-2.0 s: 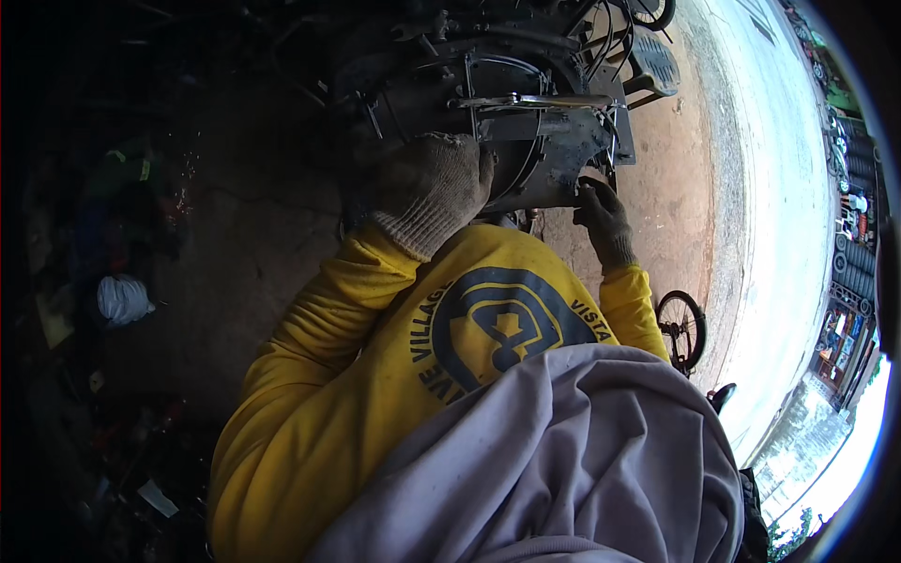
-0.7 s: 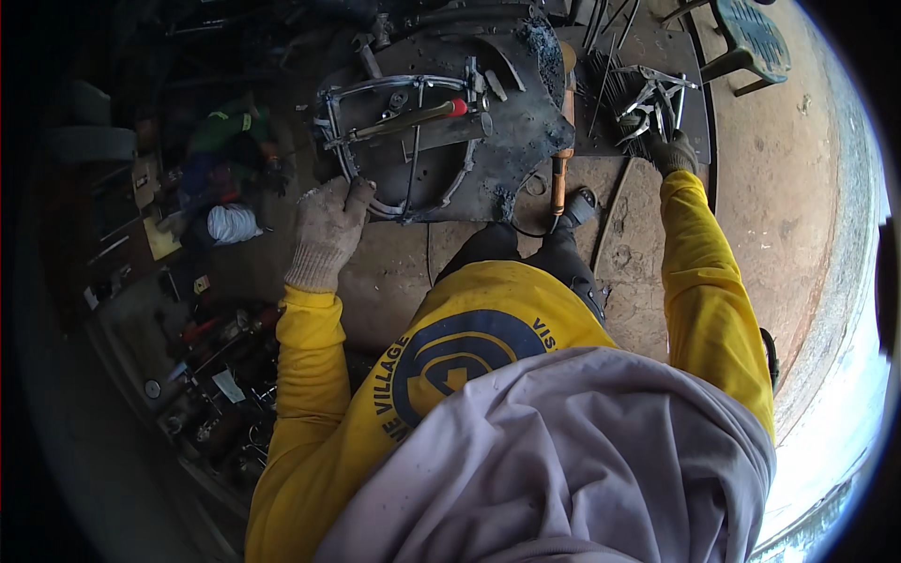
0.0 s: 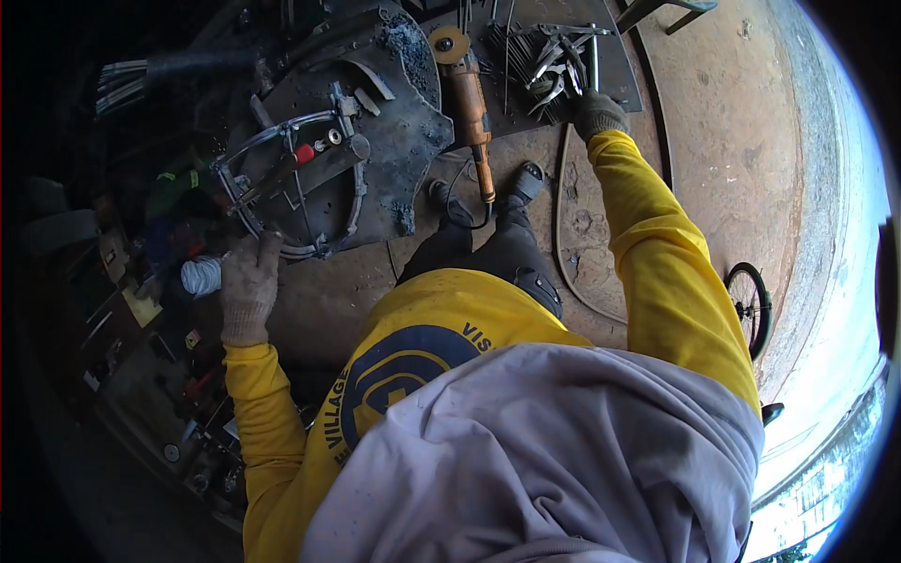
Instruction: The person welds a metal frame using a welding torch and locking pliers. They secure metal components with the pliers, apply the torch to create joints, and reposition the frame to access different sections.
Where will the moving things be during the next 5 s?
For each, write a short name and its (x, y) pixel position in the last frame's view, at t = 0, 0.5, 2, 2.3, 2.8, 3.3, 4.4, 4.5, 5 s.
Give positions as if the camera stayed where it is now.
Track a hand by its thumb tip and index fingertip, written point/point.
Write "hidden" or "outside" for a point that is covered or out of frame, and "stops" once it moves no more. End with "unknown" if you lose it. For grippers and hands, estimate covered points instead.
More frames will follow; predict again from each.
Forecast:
metal locking pliers: (591, 68) (593, 61) (339, 346) (299, 376) (295, 365) (311, 326) (335, 302) (334, 302) (354, 290)
left hand: (270, 247)/(270, 235) (275, 240)/(272, 237) (396, 312)/(391, 263) (385, 334)/(388, 300) (337, 341)/(333, 330) (321, 326)/(375, 295) (367, 286)/(382, 254) (369, 292)/(387, 267) (375, 270)/(399, 242)
right hand: (581, 101)/(587, 101) (583, 94)/(588, 95) (378, 424)/(443, 321) (315, 399)/(405, 343) (321, 331)/(372, 288) (338, 316)/(409, 275) (355, 298)/(451, 260) (354, 286)/(449, 255) (391, 294)/(464, 236)

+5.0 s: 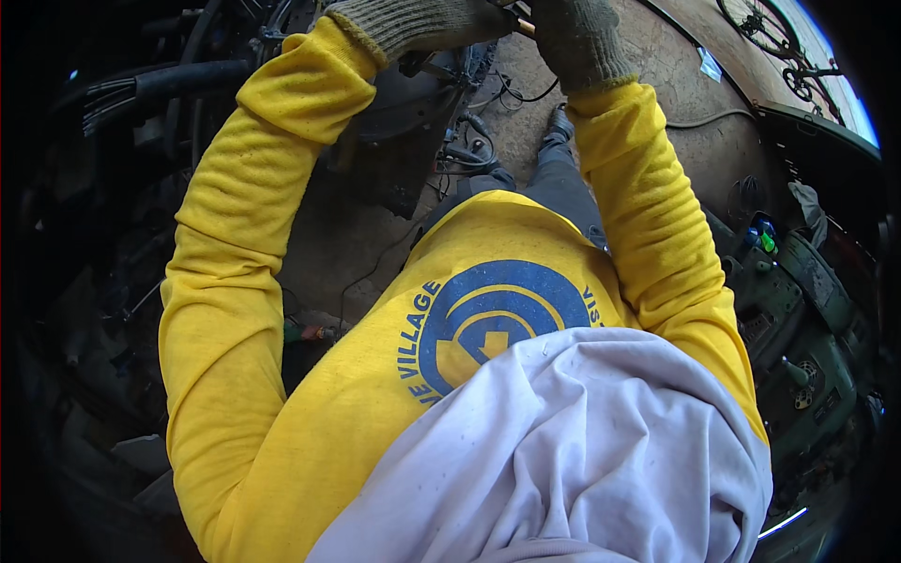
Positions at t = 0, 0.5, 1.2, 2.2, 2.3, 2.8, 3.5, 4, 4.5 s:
left hand: (507, 6)/outside (484, 35)/outside (497, 24)/outside (506, 22)/outside (519, 21)/outside (507, 22)/(509, 2) (518, 39)/(496, 16) (523, 21)/outside (528, 24)/outside
right hand: outside outside outside (511, 3)/outside (504, 10)/outside outside outside outside outside

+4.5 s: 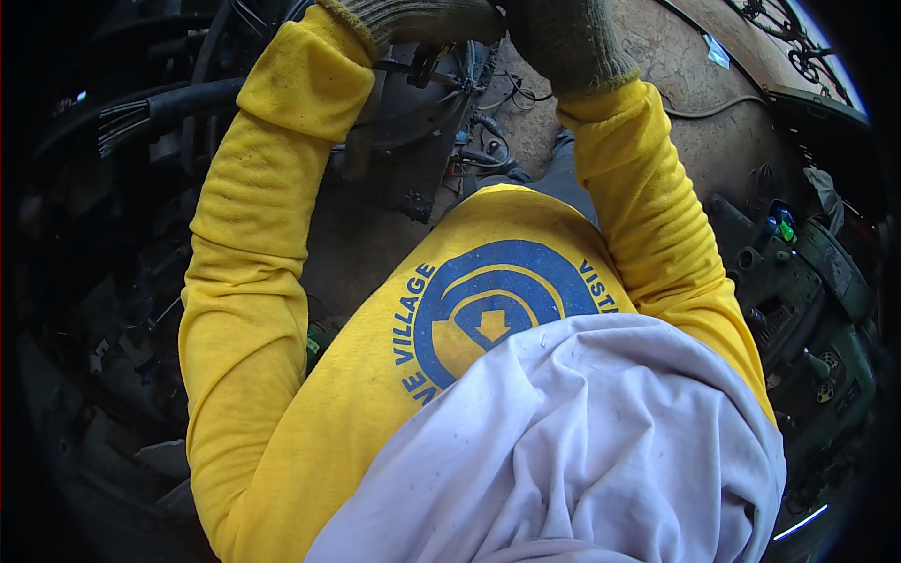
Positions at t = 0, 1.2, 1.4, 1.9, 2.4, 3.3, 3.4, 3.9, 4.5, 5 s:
metal locking pliers: hidden outside outside (515, 3) (474, 18) (451, 27) (445, 16) outside outside outside
left hand: (532, 26)/outside (500, 21)/outside (517, 18)/outside (515, 27)/(495, 20) (443, 12)/outside (401, 75)/(400, 43) (414, 69)/(403, 29) (515, 9)/outside (496, 29)/outside (491, 43)/(489, 3)

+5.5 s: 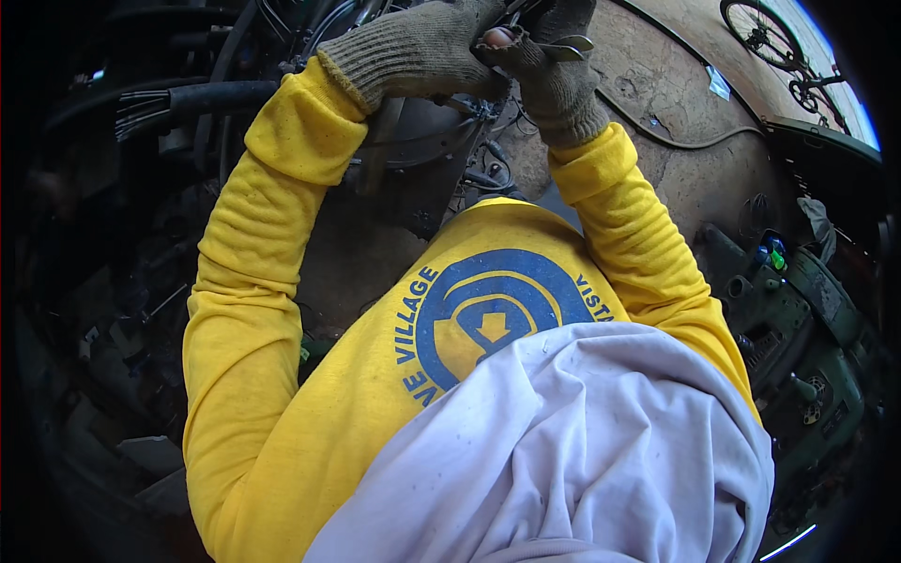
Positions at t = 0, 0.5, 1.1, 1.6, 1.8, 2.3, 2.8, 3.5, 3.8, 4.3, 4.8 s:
metal locking pliers: (518, 25) (519, 26) (516, 38) (516, 40) (521, 40) (521, 37) (528, 32) (528, 42) (523, 42) (517, 47) (518, 53)
left hand: (503, 75)/(518, 12) (500, 79)/(516, 27) (512, 76)/(493, 48) (516, 69)/(482, 35) (534, 71)/(493, 37) (519, 48)/(482, 20) (508, 57)/(478, 31) (508, 50)/(487, 16) (506, 54)/(489, 16) (519, 46)/outside (532, 55)/(512, 25)
right hand: (472, 45)/(481, 11) (487, 19)/outside (526, 7)/outside (538, 5)/outside (555, 4)/outside (547, 9)/outside outside outside outside (566, 29)/outside (550, 7)/outside

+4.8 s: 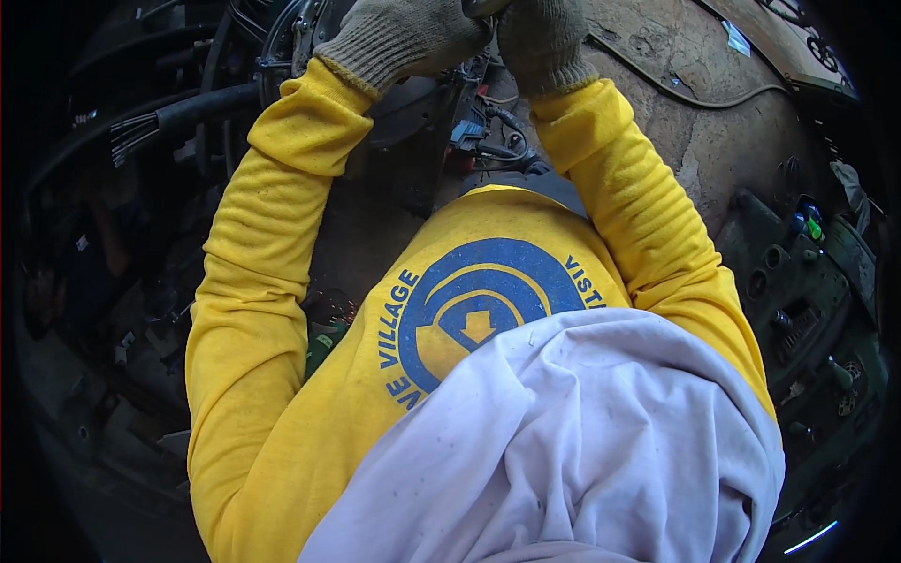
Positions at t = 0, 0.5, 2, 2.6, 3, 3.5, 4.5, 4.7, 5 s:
metal locking pliers: (481, 7) hidden outside outside outside outside outside outside outside
left hand: (498, 6)/outside (487, 0)/outside (486, 10)/outside outside outside outside (487, 7)/outside (483, 7)/outside (477, 8)/outside

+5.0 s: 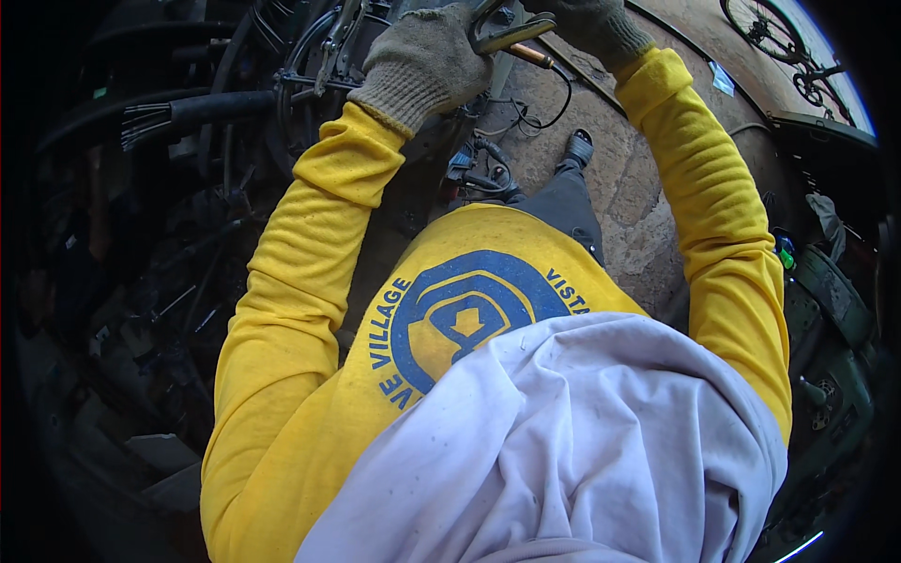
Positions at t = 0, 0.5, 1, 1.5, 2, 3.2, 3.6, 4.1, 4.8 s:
metal locking pliers: (498, 30) (498, 31) (495, 27) (489, 33) (481, 29) (495, 22) (483, 28) (468, 44) (471, 40)
left hand: (483, 49)/(461, 27) (482, 51)/(462, 27) (478, 50)/(459, 28) (497, 37)/(461, 26) (480, 32)/(446, 32) (478, 47)/(459, 20) (482, 36)/(456, 30) (443, 58)/(451, 24) outside
right hand: outside outside outside outside outside outside outside (671, 57)/(628, 42) outside/(516, 7)

